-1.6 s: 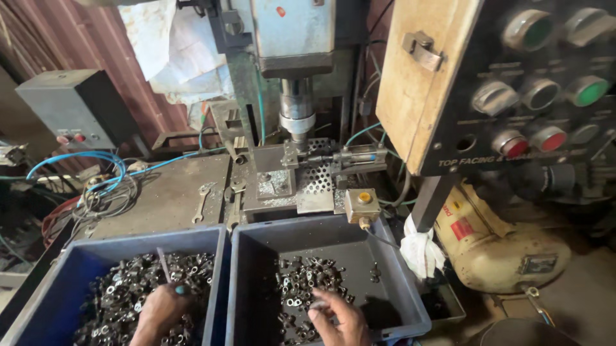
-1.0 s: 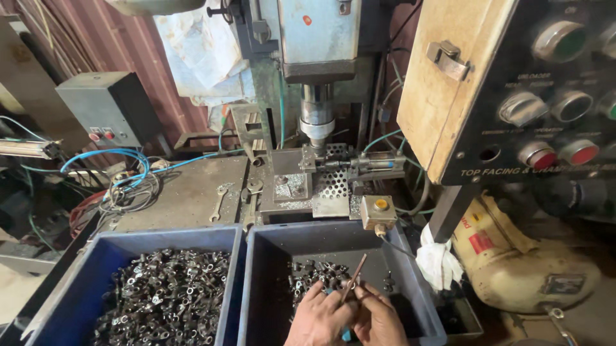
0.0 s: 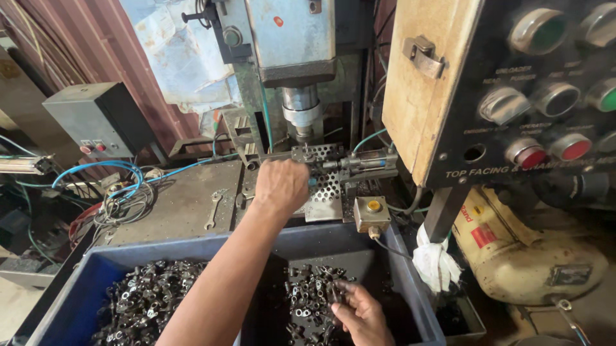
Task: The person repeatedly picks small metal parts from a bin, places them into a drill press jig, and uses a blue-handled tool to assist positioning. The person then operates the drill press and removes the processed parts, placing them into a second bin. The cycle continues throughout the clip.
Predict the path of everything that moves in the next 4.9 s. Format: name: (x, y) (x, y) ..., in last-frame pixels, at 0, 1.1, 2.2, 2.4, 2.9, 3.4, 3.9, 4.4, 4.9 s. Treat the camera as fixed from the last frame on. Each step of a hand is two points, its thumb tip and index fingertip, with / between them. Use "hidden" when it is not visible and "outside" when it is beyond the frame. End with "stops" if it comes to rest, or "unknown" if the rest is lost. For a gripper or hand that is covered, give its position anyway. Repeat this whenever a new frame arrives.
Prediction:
blue-handled rod tool: (312, 181) (272, 274) (272, 278) (274, 277) (228, 282) (182, 278) (182, 281) (179, 282) (174, 281)
small metal eye fitting: (338, 291) (320, 198) (309, 177) stops
left hand: (295, 179)/(294, 187) (273, 277)/(274, 263) (270, 280)/(273, 269) (273, 282)/(275, 272) (234, 282)/(234, 267) (188, 300)/(188, 302) (187, 307)/(190, 308) (188, 306)/(188, 313) (186, 306)/(184, 310)
right hand: (336, 308)/(336, 288) (331, 193)/(332, 192) (361, 233)/(379, 218) (360, 235)/(374, 211) (317, 337)/(324, 308) (318, 340)/(324, 316) (319, 338)/(324, 316) (340, 318)/(341, 297) (319, 335)/(323, 316)

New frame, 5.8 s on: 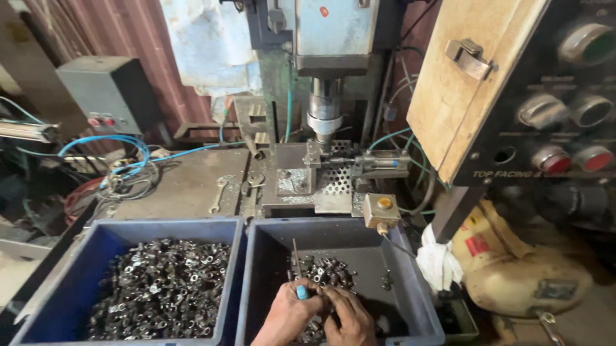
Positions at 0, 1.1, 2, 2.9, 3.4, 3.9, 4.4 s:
blue-handled rod tool: (298, 276) (328, 170) (277, 247) stops
small metal eye fitting: (321, 289) (336, 290) (334, 214) (325, 160) stops
left hand: (320, 301)/(322, 299) (313, 172)/(309, 175) (280, 249)/(278, 240) (279, 244)/(278, 236) (279, 249)/(278, 239) stops
right hand: (331, 308)/(327, 285) (329, 300)/(337, 282) (345, 216)/(343, 213) (335, 186)/(344, 172) (370, 215)/(381, 194) (343, 221)/(364, 185) (376, 258)/(399, 220)

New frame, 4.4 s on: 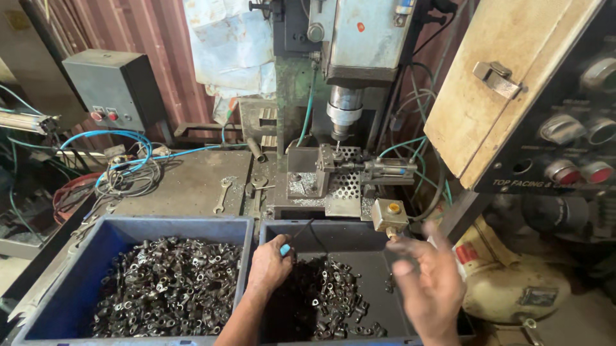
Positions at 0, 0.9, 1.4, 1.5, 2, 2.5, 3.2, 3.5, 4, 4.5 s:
blue-handled rod tool: (290, 245) (228, 243) (222, 256) (221, 256) (204, 251) (307, 300) (321, 246) (330, 180) (345, 177) (295, 218)
small metal eye fitting: hidden hidden hidden hidden hidden (334, 298) (367, 286) (362, 284) (359, 287) (344, 286)
left hand: (290, 250)/(288, 237) (231, 249)/(231, 235) (219, 282)/(219, 287) (217, 282)/(220, 287) (228, 275)/(218, 269) (314, 289)/(316, 287) (321, 253)/(320, 233) (325, 186)/(321, 182) (330, 177)/(326, 180) (302, 224)/(302, 217)
right hand: (403, 256)/(424, 221) (328, 316)/(334, 291) (330, 316)/(335, 292) (331, 316)/(335, 292) (330, 313)/(334, 290) (339, 309)/(348, 283) (367, 290)/(364, 279) (352, 295)/(353, 277) (347, 297)/(346, 289) (349, 296)/(345, 291)

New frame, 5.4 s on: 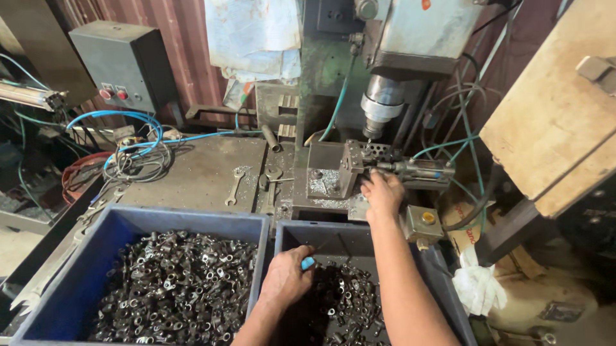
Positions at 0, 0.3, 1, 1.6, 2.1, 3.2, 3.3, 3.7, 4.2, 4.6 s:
blue-handled rod tool: (310, 260) (311, 259) (312, 261) (254, 248) (232, 245) (186, 260) (187, 259) (273, 298) (366, 279) (357, 195)
small metal eye fitting: hidden hidden hidden hidden hidden hidden hidden (309, 294) (373, 316) (375, 308)
left hand: (310, 265)/(312, 251) (312, 264)/(312, 250) (312, 266)/(314, 251) (257, 254)/(253, 249) (233, 270)/(236, 272) (205, 289)/(198, 275) (206, 287)/(199, 277) (283, 302)/(288, 287) (365, 318)/(370, 304) (355, 200)/(353, 190)
right hand: (374, 170)/(376, 172) (364, 182)/(370, 171) (408, 243)/(426, 218) (353, 324)/(362, 294) (355, 328)/(360, 299) (360, 328)/(364, 305) (360, 327)/(363, 305) (358, 330)/(364, 300) (358, 326)/(354, 310) (374, 311)/(371, 308)

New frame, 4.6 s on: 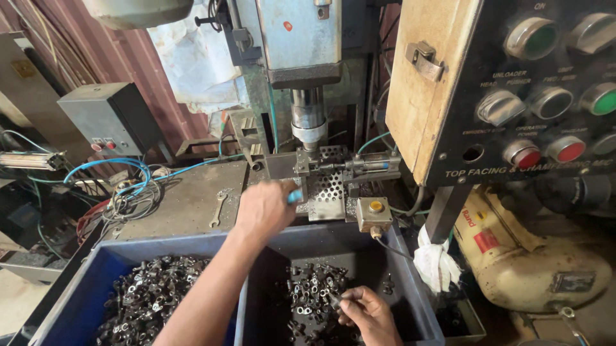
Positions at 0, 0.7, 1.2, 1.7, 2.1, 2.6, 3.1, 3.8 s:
blue-handled rod tool: (296, 195) (304, 171) (269, 265) (276, 266) (278, 264) stops
small metal eye fitting: (341, 300) (336, 298) (344, 279) (323, 177) (322, 172) (321, 172) (322, 170) (312, 163)
left hand: (295, 200)/(294, 191) (298, 179)/(300, 173) (274, 267)/(273, 258) (275, 270)/(277, 258) (275, 271)/(277, 257) (276, 271)/(276, 257) (276, 270)/(277, 258) (278, 265)/(278, 257)
right hand: (346, 303)/(344, 301) (346, 304)/(342, 300) (350, 283)/(345, 279) (336, 173)/(337, 175) (336, 168)/(337, 168) (331, 174)/(332, 170) (335, 169)/(338, 167) (371, 212)/(378, 201)

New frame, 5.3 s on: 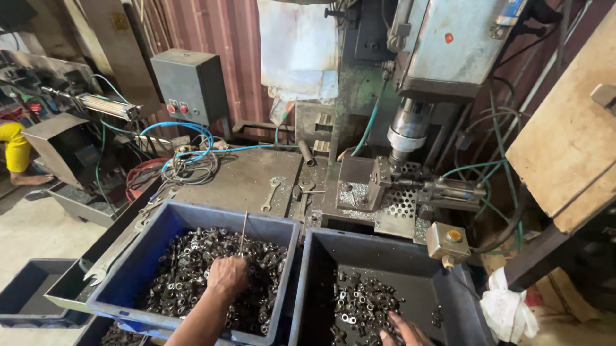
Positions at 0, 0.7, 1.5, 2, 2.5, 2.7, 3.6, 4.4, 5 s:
blue-handled rod tool: (243, 242) (247, 253) (250, 255) (257, 272) (373, 292) (367, 257) (350, 217) (335, 268) (334, 266)
small metal eye fitting: hidden hidden hidden (289, 279) (405, 312) (415, 307) (392, 307) (401, 197) (401, 183)
left hand: (240, 271)/(238, 275) (261, 285)/(256, 278) (257, 282)/(250, 283) (277, 282)/(284, 280) (389, 321)/(389, 304) (367, 276)/(366, 240) (359, 223)/(354, 222) (336, 269)/(337, 260) (335, 266)/(336, 254)
right hand: (382, 327)/(391, 308) (416, 344)/(409, 327) unknown

